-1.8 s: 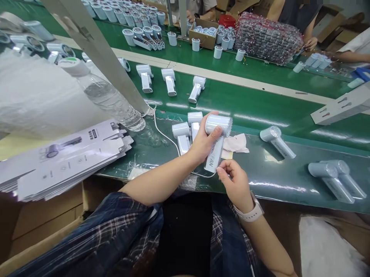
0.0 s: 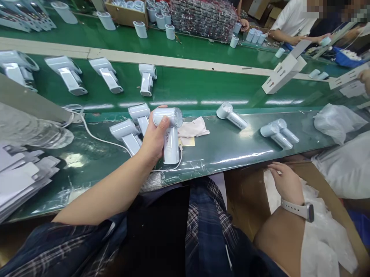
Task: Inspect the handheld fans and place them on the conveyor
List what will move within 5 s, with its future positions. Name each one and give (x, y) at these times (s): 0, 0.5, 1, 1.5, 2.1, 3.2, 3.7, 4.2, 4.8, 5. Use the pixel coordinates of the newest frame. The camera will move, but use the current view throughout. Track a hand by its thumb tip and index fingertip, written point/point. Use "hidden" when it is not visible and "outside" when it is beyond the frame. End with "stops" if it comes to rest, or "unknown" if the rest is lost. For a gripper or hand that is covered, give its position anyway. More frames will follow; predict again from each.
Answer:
light blue handheld fan: (170, 131) (194, 145) (252, 138) (265, 136) stops
light blue handheld fan: (147, 78) (147, 78) (147, 78) (150, 76) (152, 74) (97, 90) (103, 94) (87, 90) (187, 116) (200, 120)
light blue handheld fan: (106, 75) (106, 75) (106, 75) (106, 75) (136, 65) (96, 108) (93, 107) (116, 122) (175, 128) (151, 108)
white charging cable: (126, 150) (126, 150) (126, 150) (143, 166) (142, 164) (112, 153) (114, 151) (119, 150) (125, 152) (125, 152)
left hand: (167, 114)/(166, 107) (199, 150)/(186, 128) (170, 105)/(166, 99) unknown
right hand: (272, 168)/(269, 169) (202, 168)/(207, 149) (255, 141)/(255, 137) (183, 150)/(186, 150) (186, 147)/(185, 145) (153, 147)/(159, 158) (157, 155)/(158, 165) (167, 147)/(170, 161) (191, 142)/(193, 132) (203, 139)/(202, 132)

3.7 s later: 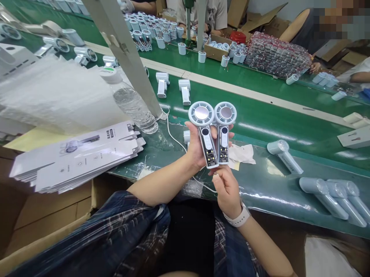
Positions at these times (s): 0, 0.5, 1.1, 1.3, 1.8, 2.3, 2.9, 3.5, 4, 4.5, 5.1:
light blue handheld fan: (224, 127) (237, 133) (266, 156) (279, 164) (275, 166) (272, 167) (268, 169) (271, 169) (314, 190) (278, 183) (279, 182)
light blue handheld fan: (204, 129) (213, 142) (245, 158) (233, 137) (237, 142) (238, 143) (238, 146) (238, 148) (216, 152) (246, 161) (251, 166)
left hand: (188, 116)/(215, 141) (194, 139)/(221, 154) (239, 164)/(240, 160) (233, 144)/(233, 145) (241, 164)/(238, 146) (240, 164)/(239, 146) (240, 162)/(235, 151) (243, 163)/(235, 151) (237, 175)/(232, 165) (252, 173)/(239, 157) (248, 175)/(246, 163)
right hand: (216, 172)/(212, 180) (226, 169)/(220, 181) (248, 173)/(247, 161) (262, 175)/(257, 165) (257, 178)/(256, 171) (253, 177)/(252, 171) (255, 176)/(250, 173) (259, 174)/(254, 172) (257, 187)/(265, 177) (269, 184)/(258, 175) (273, 186)/(259, 177)

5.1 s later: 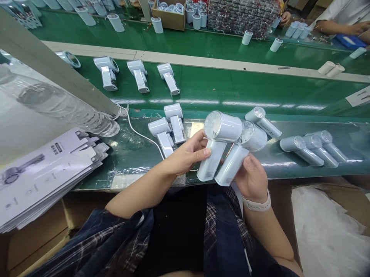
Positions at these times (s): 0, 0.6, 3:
light blue handheld fan: (242, 150) (243, 151) (299, 167)
light blue handheld fan: (217, 141) (214, 139) (158, 117)
left hand: (213, 151)/(217, 140) (210, 144)/(217, 141) (154, 118)/(134, 82)
right hand: (246, 155)/(235, 149) (253, 151)/(236, 152) (300, 167)/(289, 125)

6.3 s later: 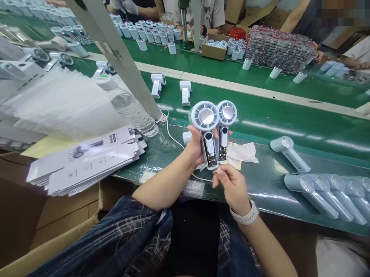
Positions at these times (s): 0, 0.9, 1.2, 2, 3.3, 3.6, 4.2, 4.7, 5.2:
light blue handheld fan: (225, 125) (222, 124) (221, 125) (223, 121) (269, 158) (273, 159) (266, 162) (268, 161) (269, 161)
light blue handheld fan: (206, 129) (204, 130) (198, 129) (209, 131) (242, 143) (239, 143) stops
white charging cable: (186, 152) (186, 153) (184, 150) (194, 167) (190, 158) stops
left hand: (193, 121)/(213, 139) (188, 119)/(214, 138) (182, 121)/(210, 140) (198, 132)/(220, 139) (243, 168)/(240, 152) (243, 166)/(239, 149) (243, 157)/(238, 151) (243, 158)/(238, 152) (242, 153)/(235, 151)
right hand: (216, 168)/(213, 175) (220, 168)/(214, 175) (221, 166)/(218, 176) (237, 166)/(229, 171) (256, 173)/(256, 164) (258, 174)/(260, 165) (257, 172)/(254, 165) stops

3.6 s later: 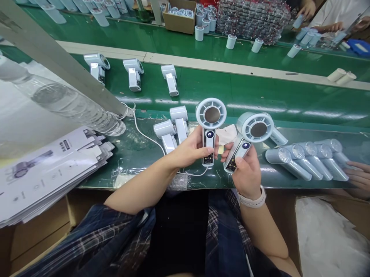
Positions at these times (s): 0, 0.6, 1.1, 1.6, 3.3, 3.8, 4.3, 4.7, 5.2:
light blue handheld fan: (249, 137) (244, 142) (245, 141) (247, 141) (249, 151) (261, 155) (260, 151) (258, 151) (266, 161)
light blue handheld fan: (210, 126) (209, 128) (212, 130) (210, 127) (197, 154) (228, 142) (226, 141) (226, 139) (230, 141)
left hand: (216, 150)/(214, 133) (215, 141)/(213, 135) (216, 141)/(214, 136) (215, 137)/(211, 136) (212, 167)/(208, 158) (217, 158)/(239, 151) (215, 149)/(235, 148) (215, 146)/(234, 147) (223, 152)/(232, 146)
right hand: (235, 155)/(237, 146) (234, 154)/(233, 147) (235, 152)/(234, 147) (236, 151)/(235, 146) (234, 156)/(237, 149) (266, 164)/(250, 157) (246, 170)/(248, 153) (248, 166)/(247, 153) (278, 166)/(255, 156)

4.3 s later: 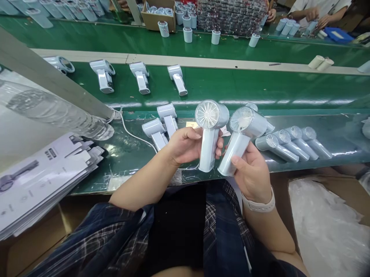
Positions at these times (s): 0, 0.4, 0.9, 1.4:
light blue handheld fan: (243, 135) (242, 136) (251, 145) (249, 141)
light blue handheld fan: (210, 129) (211, 128) (216, 130) (225, 132)
left hand: (201, 138)/(220, 136) (201, 135)/(221, 135) (210, 140)/(219, 134) (219, 148)/(221, 129)
right hand: (231, 154)/(233, 139) (233, 150)/(233, 139) (261, 147)/(241, 142) (254, 141)/(249, 133)

